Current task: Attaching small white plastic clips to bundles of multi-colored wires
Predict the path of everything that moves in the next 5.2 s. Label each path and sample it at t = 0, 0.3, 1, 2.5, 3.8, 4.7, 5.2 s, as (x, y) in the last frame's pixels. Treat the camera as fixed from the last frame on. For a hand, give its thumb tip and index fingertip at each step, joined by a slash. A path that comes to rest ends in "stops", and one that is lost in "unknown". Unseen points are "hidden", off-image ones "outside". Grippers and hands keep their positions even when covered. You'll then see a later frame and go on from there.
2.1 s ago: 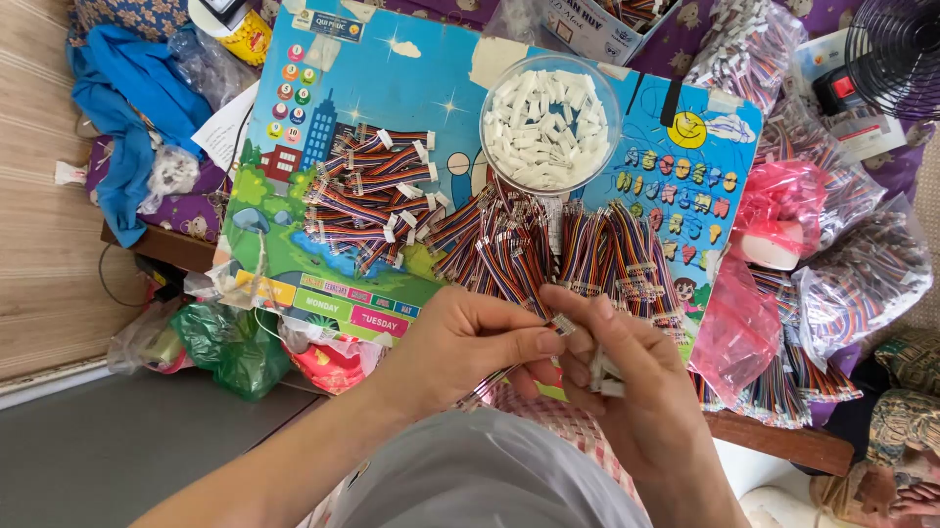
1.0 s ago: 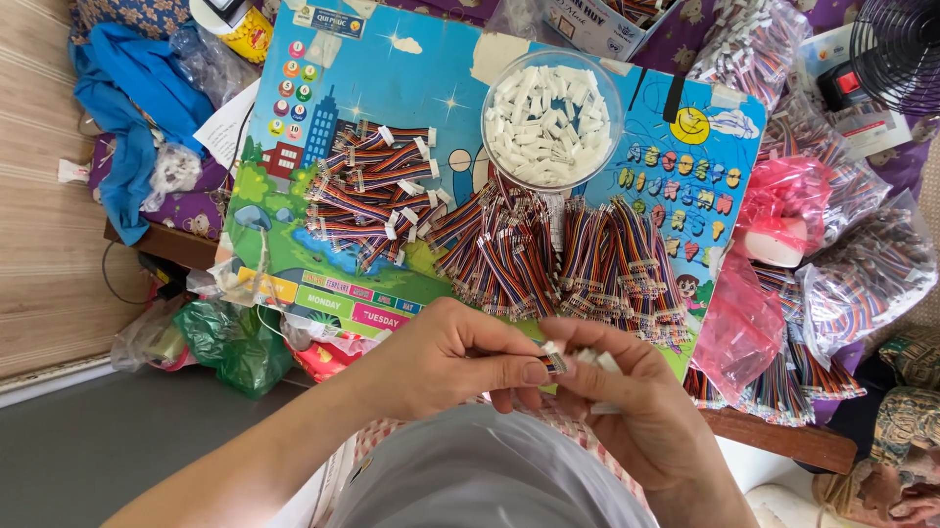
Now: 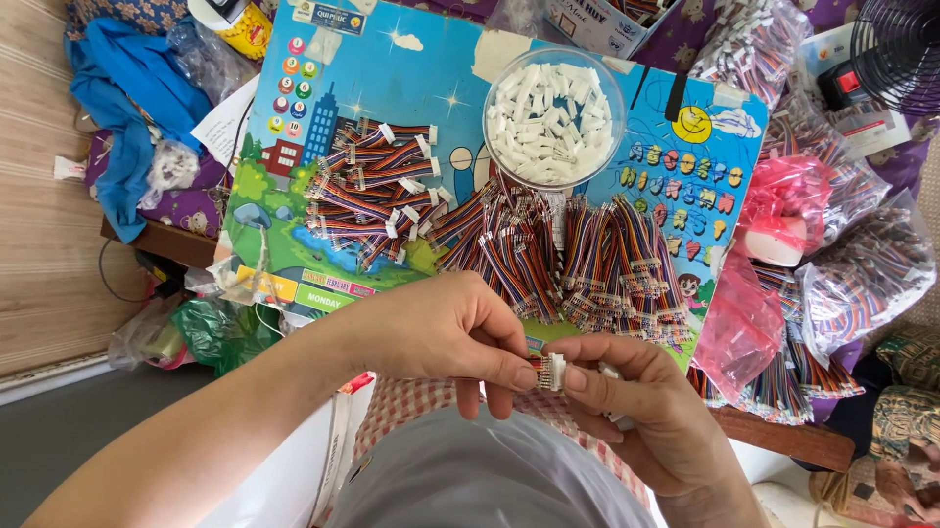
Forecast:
multi-colored wire strip: (521, 368) (525, 367) (504, 368) (523, 347) (497, 311) hidden hidden
multi-colored wire strip: hidden hidden hidden hidden hidden (529, 274) (508, 291)
handful of white plastic clips: (613, 390) (610, 386) (616, 392) (600, 366) hidden hidden hidden
small white plastic clip: (555, 373) (557, 374) (558, 367) (546, 348) (522, 311) hidden hidden
left hand: (538, 384)/(515, 399) (537, 383)/(514, 397) (539, 379)/(521, 391) (526, 353)/(506, 383) (496, 305)/(488, 330) (522, 286)/(542, 276) (515, 261)/(542, 267)
right hand: (569, 380)/(556, 357) (569, 380)/(559, 356) (575, 377)/(562, 348) (546, 352)/(543, 338) (537, 318)/(526, 307) (523, 307)/(530, 321) (507, 345)/(488, 359)

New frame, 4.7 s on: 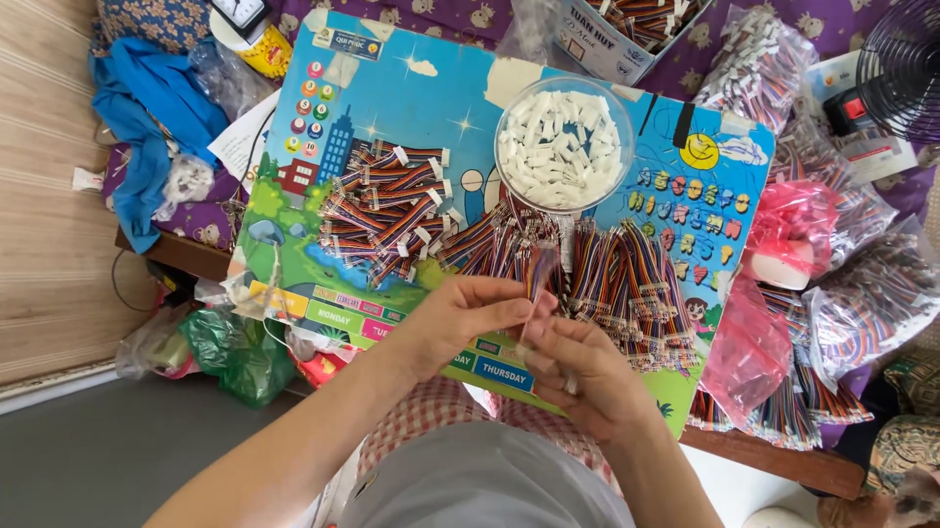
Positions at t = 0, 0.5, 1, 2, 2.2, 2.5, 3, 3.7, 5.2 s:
multi-colored wire strip: (538, 301) (517, 317) (507, 377) (521, 392) (519, 396) (497, 404) (527, 393) (529, 368) hidden
handful of white plastic clips: hidden hidden hidden (602, 414) (613, 412) (617, 409) (623, 408) (610, 398) hidden
small white plastic clip: hidden hidden hidden (548, 378) (560, 393) (561, 393) (561, 396) (552, 377) hidden
left hand: (531, 313)/(551, 303) (526, 290)/(551, 296) (552, 358)/(556, 369) (533, 406)/(541, 410) (526, 412)/(521, 428) (532, 412)/(527, 429) (541, 410)/(523, 424) (543, 392)/(519, 414) (484, 299)/(482, 311)
right hand: (531, 333)/(538, 347) (515, 370)/(496, 384) (573, 330)/(546, 329) (558, 394)/(538, 370) (570, 394)/(555, 387) (570, 401)/(557, 384) (571, 402)/(562, 387) (552, 388)/(551, 372) (546, 352)/(563, 345)

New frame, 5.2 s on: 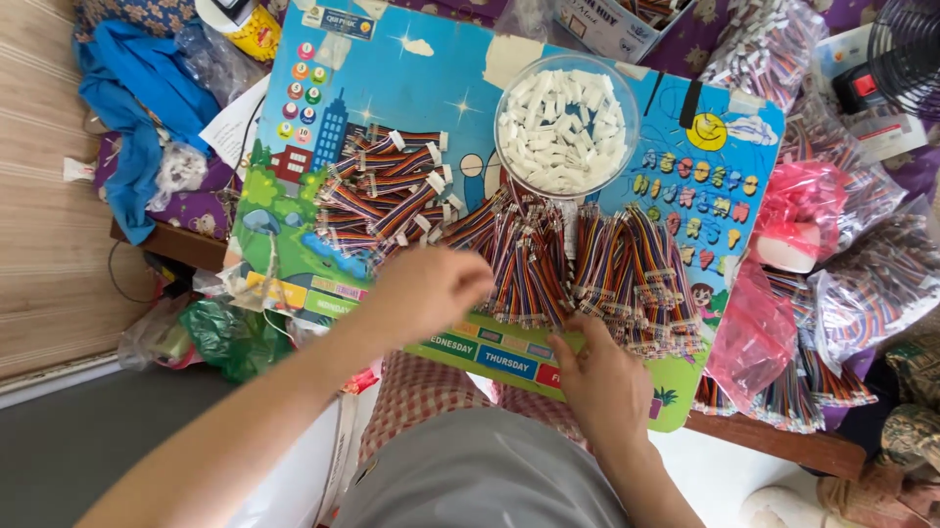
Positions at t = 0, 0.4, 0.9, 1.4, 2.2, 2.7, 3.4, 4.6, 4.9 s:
multi-colored wire strip: hidden (547, 291) (567, 321) (554, 385) (541, 356) (554, 364) (520, 394) (546, 392) (542, 386)
handful of white plastic clips: hidden hidden hidden hidden (614, 379) (625, 380) (633, 406) (631, 402) (629, 395)
small white plastic clip: hidden hidden hidden hidden (598, 331) (579, 357) (574, 384) stops
left hand: (488, 287)/(486, 299) (535, 329)/(528, 359) (574, 355)/(595, 345) (592, 370)/(526, 387) (570, 346)/(572, 370) (574, 373)/(573, 391) (558, 399)/(537, 420) (559, 403)/(539, 411) (556, 397)/(533, 409)
right hand: (550, 340)/(568, 332) (568, 331)/(566, 338) (547, 365)/(544, 399) (611, 339)/(579, 332) (608, 339)/(575, 312) (586, 350)/(562, 338) (586, 387)/(571, 373) (585, 403)/(579, 382) (578, 398)/(577, 385)

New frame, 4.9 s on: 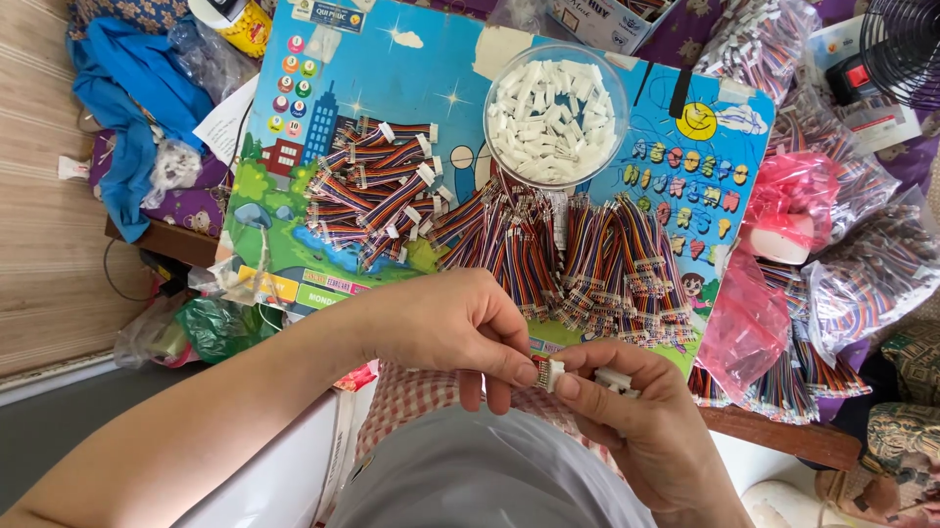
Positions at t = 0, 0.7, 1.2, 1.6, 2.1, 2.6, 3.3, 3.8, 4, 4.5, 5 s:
multi-colored wire strip: (521, 368) (525, 351) (518, 339) (512, 331) (442, 254) (389, 195) stops
multi-colored wire strip: hidden hidden hidden hidden hidden hidden (536, 279) (532, 318) (527, 355) (523, 377) (525, 355)
handful of white plastic clips: (613, 380) (614, 373) (601, 370) (592, 361) (586, 332) (594, 333) (579, 381) hidden hidden hidden (605, 378)
small white plastic clip: (554, 375) (551, 355) (541, 348) (537, 338) hidden hidden hidden hidden hidden hidden hidden
left hand: (536, 380)/(514, 393) (526, 364)/(501, 384) (522, 347)/(487, 360) (523, 347)/(492, 376) (454, 241)/(457, 213) (542, 288)/(513, 314) (556, 315)/(569, 315) (552, 274)/(573, 281) (566, 331)/(585, 333) (576, 357)/(584, 365) (553, 348)/(564, 357)
right hand: (563, 383)/(562, 371) (555, 360)/(554, 350) (541, 357)/(543, 340) (539, 348)/(540, 333) (553, 313)/(555, 306) (573, 304)/(569, 305) (553, 329)/(548, 353) (531, 357)/(569, 400) (601, 324)/(624, 377) (573, 325)/(562, 318) (590, 328)/(564, 310)

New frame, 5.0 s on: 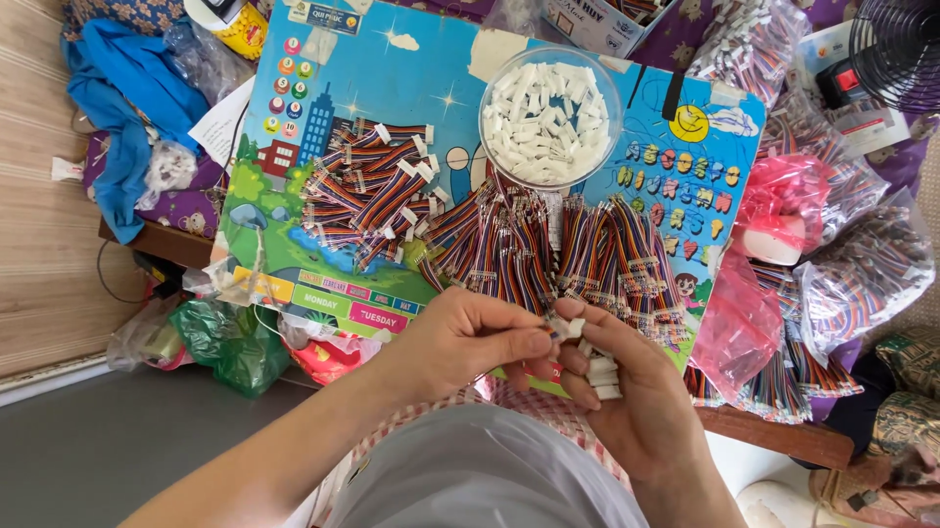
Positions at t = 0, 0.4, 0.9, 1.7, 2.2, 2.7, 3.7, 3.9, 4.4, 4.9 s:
multi-colored wire strip: (521, 352) (536, 375) (527, 377) (501, 381) (525, 361) (526, 353) (521, 344) (518, 340) (510, 330) (501, 315)
handful of white plastic clips: (601, 375) (610, 388) (627, 395) (625, 396) (621, 376) (611, 381) (608, 370) (601, 369) (588, 368) (584, 357)
small white plastic clip: (574, 329) (566, 340) (566, 363) (563, 368) (559, 365) (548, 358) (550, 346) (543, 343) (533, 338) (532, 325)
left hand: (548, 345)/(560, 353) (555, 385)/(552, 408) (546, 392)/(542, 411) (542, 382)/(533, 404) (540, 376)/(521, 397) (536, 373)/(509, 391) (530, 350)/(509, 387) (530, 353)/(506, 384) (515, 344)/(490, 367) (515, 329)/(506, 334)
right hand: (586, 325)/(561, 308) (579, 336)/(576, 336) (577, 377)/(564, 358) (573, 378)/(561, 361) (567, 372)/(564, 361) (545, 372)/(545, 355) (554, 355)/(555, 338) (539, 356)/(542, 347) (527, 352)/(528, 342) (534, 337)/(531, 326)

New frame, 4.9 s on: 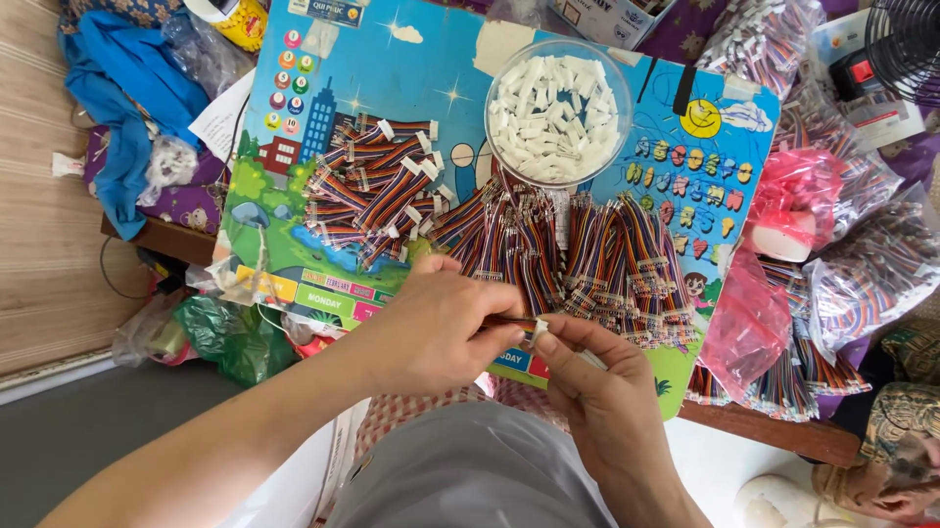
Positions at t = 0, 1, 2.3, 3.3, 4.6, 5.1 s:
multi-colored wire strip: (508, 323) (366, 136) stops
multi-colored wire strip: hidden (442, 286) (478, 286) (481, 385) (510, 357) (513, 353)
handful of white plastic clips: (590, 361) hidden hidden hidden (587, 392) hidden
small white plastic clip: (539, 330) (399, 108) stops
left hand: (521, 334)/(511, 338) (443, 304)/(447, 318) (517, 325)/(533, 314) (538, 359)/(538, 378) (522, 364)/(517, 388) (527, 361)/(529, 383)
right hand: (539, 340)/(536, 328) (470, 347)/(477, 326) (504, 338)/(518, 382) (541, 324)/(524, 334) (546, 346)/(529, 330) (541, 357)/(514, 341)

